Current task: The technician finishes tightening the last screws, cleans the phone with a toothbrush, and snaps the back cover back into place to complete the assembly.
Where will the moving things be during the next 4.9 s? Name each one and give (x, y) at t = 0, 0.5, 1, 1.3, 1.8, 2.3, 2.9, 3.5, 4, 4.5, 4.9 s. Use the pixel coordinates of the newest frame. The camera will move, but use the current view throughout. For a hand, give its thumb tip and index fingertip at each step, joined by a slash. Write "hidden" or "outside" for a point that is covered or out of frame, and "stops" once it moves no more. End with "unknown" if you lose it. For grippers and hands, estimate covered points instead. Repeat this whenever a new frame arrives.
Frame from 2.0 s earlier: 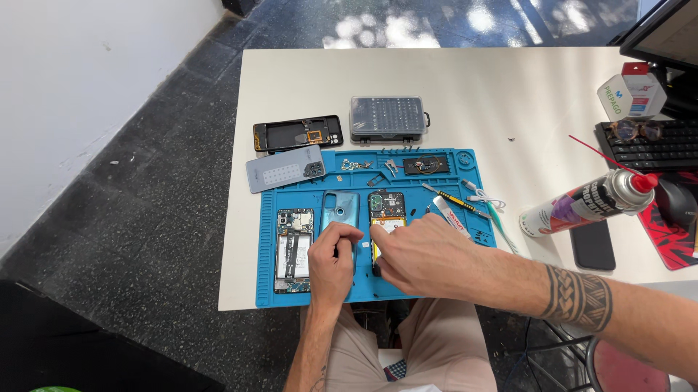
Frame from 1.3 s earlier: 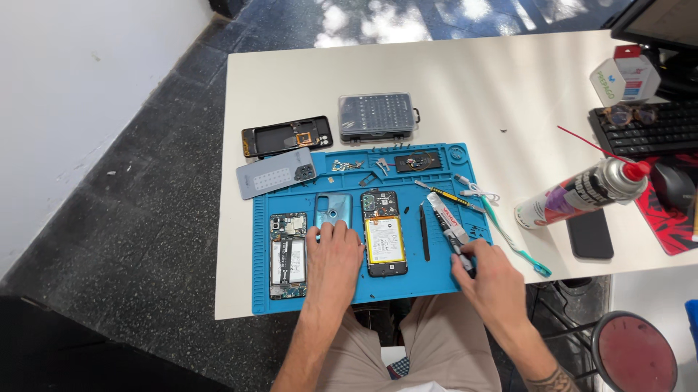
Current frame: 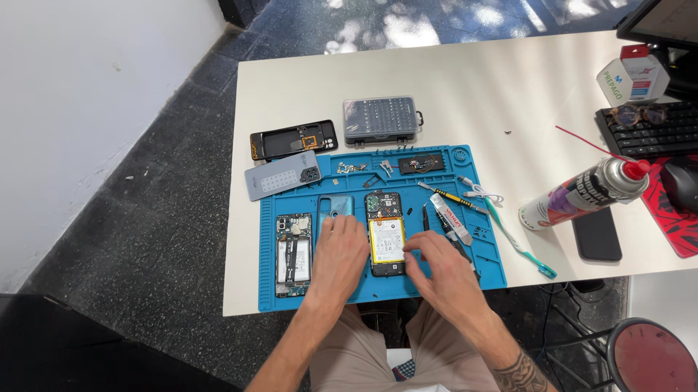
opened smartphone with yellow-edged battery: (386, 234) (386, 229) (384, 228) (386, 243) (391, 256) (391, 265) (355, 275) (306, 282) (297, 293) (290, 297) (287, 299)
teal phone back cover: (336, 211) (336, 211) (336, 211) (336, 211) (336, 211) (336, 211) (336, 211) (336, 211) (317, 230) (321, 230) (345, 224)
left hand: (350, 239)/(353, 244) (397, 240)/(372, 221) (399, 246)/(361, 215) (404, 257)/(363, 227) (376, 259)/(359, 237) (378, 260)/(384, 255) (347, 270)/(348, 263) (289, 281)/(297, 270) (278, 294)/(285, 284) (270, 298)/(282, 286) (270, 297)/(276, 280)
right hand: (407, 257)/(407, 251) (411, 240)/(407, 241) (410, 199)/(410, 199) (406, 223)/(403, 218) (405, 243)/(396, 229) (406, 252)/(401, 235) (382, 241)/(369, 241) (326, 263)/(335, 214) (314, 268)/(325, 220) (320, 279)/(324, 228) (374, 238)/(365, 212)

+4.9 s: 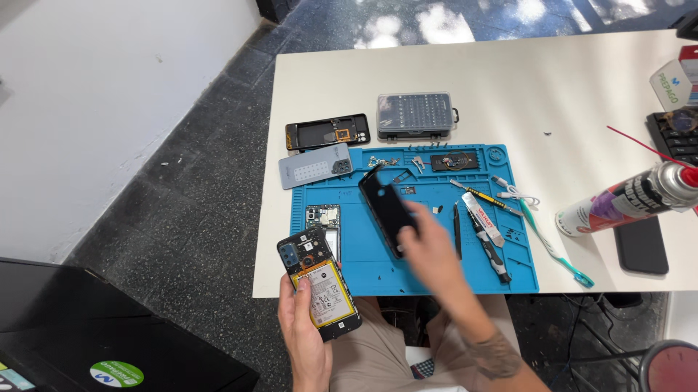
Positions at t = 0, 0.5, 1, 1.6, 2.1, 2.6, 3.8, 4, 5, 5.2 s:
opened smartphone with yellow-edged battery: (320, 283) (353, 269) (365, 264) (371, 260) (357, 267) (350, 273) (383, 272) (384, 269) (389, 271) (389, 272)
teal phone back cover: (388, 211) (440, 222) (447, 243) (420, 249) (418, 238) stops
green and white toothbrush: (551, 247) (551, 247) (551, 247) (551, 247) (551, 247) (550, 240) (405, 212) (404, 211) (414, 216) (415, 216)
aerosol spray can with red straw: (626, 201) (626, 201) (626, 201) (626, 201) (626, 201) (626, 201) (626, 200) (608, 187) (521, 190) (529, 194)
left hand: (303, 280)/(309, 264) (323, 267)/(354, 245) (335, 257)/(363, 233) (352, 260)/(375, 232) (327, 265)/(359, 238) (315, 263)/(351, 236) (364, 250)/(392, 257) (365, 247)/(391, 253) (373, 248)/(394, 262) (373, 247)/(395, 264)
right hand: (406, 232)/(399, 205) (460, 230)/(417, 226) (454, 251)/(437, 239) (407, 286)/(420, 241) (405, 265)/(428, 235) (560, 270)/(574, 262) (683, 178)/(681, 163) (614, 172)/(655, 138) (454, 204)/(437, 176) (472, 201)/(458, 168)

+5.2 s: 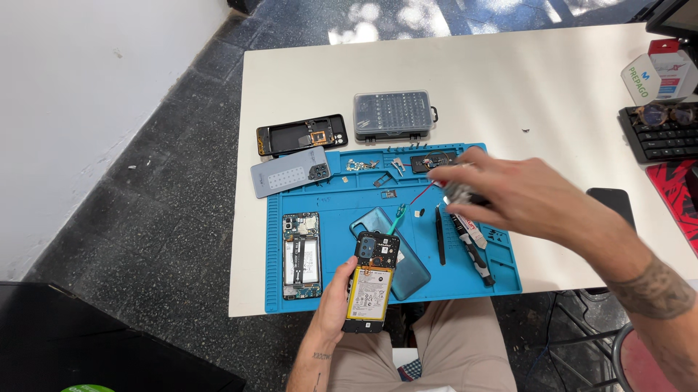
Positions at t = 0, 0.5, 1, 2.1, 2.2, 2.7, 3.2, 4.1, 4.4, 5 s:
opened smartphone with yellow-edged battery: (371, 282) (374, 286) (384, 283) (349, 252) (349, 250) (349, 255) (346, 260) stops
green and white toothbrush: (395, 222) (411, 222) (409, 225) (450, 277) (447, 283) (452, 271) (452, 265) (444, 259) (435, 274) (442, 271)
aerosol spray can with red straw: (510, 201) (617, 215) (629, 222) stops
left hand: (353, 258)/(377, 274) (351, 259)/(390, 252) (360, 258)/(387, 262) (320, 240)/(353, 214) (317, 241)/(351, 215) (318, 242)/(351, 218) (315, 251)/(345, 223) (316, 252)/(344, 223) (319, 252)/(346, 222) (314, 256)/(338, 225)
right hand: (453, 209)/(437, 174) (621, 185)/(687, 177) (412, 202)/(410, 205) (402, 279)/(420, 285) (399, 279)/(411, 281) (400, 275)/(409, 273) (396, 271)/(412, 272) (392, 269)/(412, 271) (381, 285)/(403, 285) (391, 269)/(410, 275)

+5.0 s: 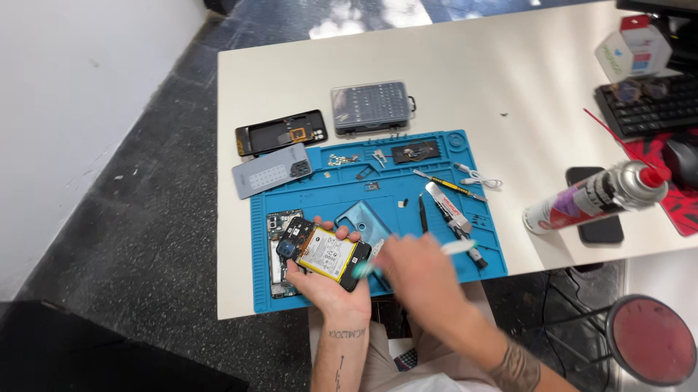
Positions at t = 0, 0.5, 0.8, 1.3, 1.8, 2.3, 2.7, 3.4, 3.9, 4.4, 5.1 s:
opened smartphone with yellow-edged battery: (324, 254) (318, 252) (317, 252) (324, 268) (326, 267) (316, 264) (311, 273) (322, 256) (327, 252) (341, 246) (374, 249)
green and white toothbrush: (416, 257) (408, 256) (414, 248) (437, 201) (419, 301) (429, 288) (504, 225) (521, 248) stops
left hand: (294, 254)/(315, 221) (287, 256)/(309, 218) (289, 254)/(309, 221) (292, 264)/(321, 227) (291, 266)/(320, 228) (283, 265)/(308, 226) (275, 277)/(302, 238) (287, 264)/(318, 230) (293, 253)/(322, 220) (302, 247)/(335, 213) (310, 278)/(358, 285)
right hand: (370, 260)/(390, 265) (369, 254)/(385, 259) (370, 255)/(387, 262) (442, 221)/(439, 222) (381, 293)/(381, 288) (398, 273)/(393, 273) (506, 241)/(504, 226) (380, 306)/(358, 259) (381, 295)/(356, 244) (359, 303)/(373, 211) (407, 305)/(369, 275)

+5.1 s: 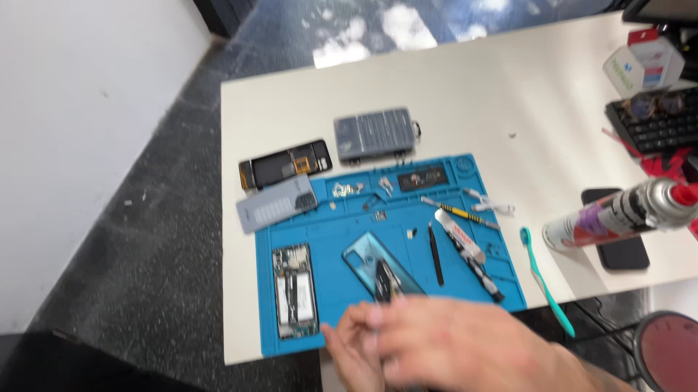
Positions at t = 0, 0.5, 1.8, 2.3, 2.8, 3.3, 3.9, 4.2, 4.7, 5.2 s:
opened smartphone with yellow-edged battery: (388, 299) (382, 313) (361, 270) (366, 283) (375, 297) (393, 316) (401, 314) (385, 301) (372, 304) (373, 285)
teal phone back cover: (373, 265) (373, 265) (360, 272) (365, 286) (375, 301) (393, 324) (402, 322) (386, 310) (372, 312) (374, 293)
left hand: (322, 325)/(372, 332) (338, 362)/(372, 337) (358, 265)/(363, 239) (354, 272)/(361, 244) (361, 284)/(374, 262) (383, 298)/(400, 284) (385, 296)/(393, 316) (385, 294)/(387, 297) (366, 316)/(365, 302) (353, 293)/(358, 286)
right hand: (428, 378)/(384, 337) (368, 329)/(372, 312) (360, 300)/(373, 249) (383, 290)/(384, 263) (392, 286)/(391, 303) (397, 264)/(393, 274) (395, 261)/(397, 278) (393, 271)/(391, 277) (410, 301)/(393, 289) (382, 276)/(389, 257)

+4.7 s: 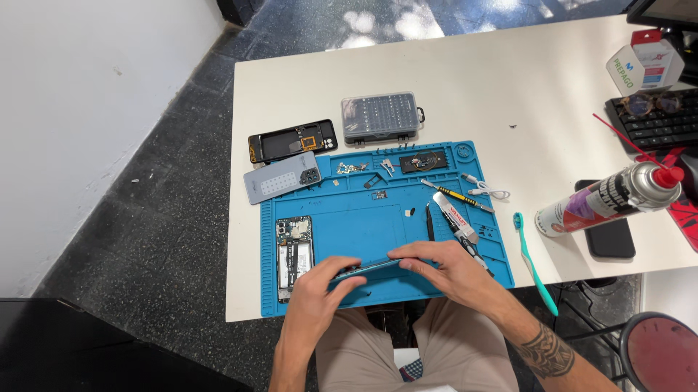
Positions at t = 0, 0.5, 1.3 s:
opened smartphone with yellow-edged battery: (368, 269) (369, 252) (376, 256)
teal phone back cover: (368, 270) (369, 254) (376, 256)
left hand: (361, 279)/(362, 267) (351, 260)/(355, 255) (400, 297)/(365, 257)
right hand: (404, 267)/(388, 256) (379, 241)/(386, 226) (377, 235)/(381, 205)

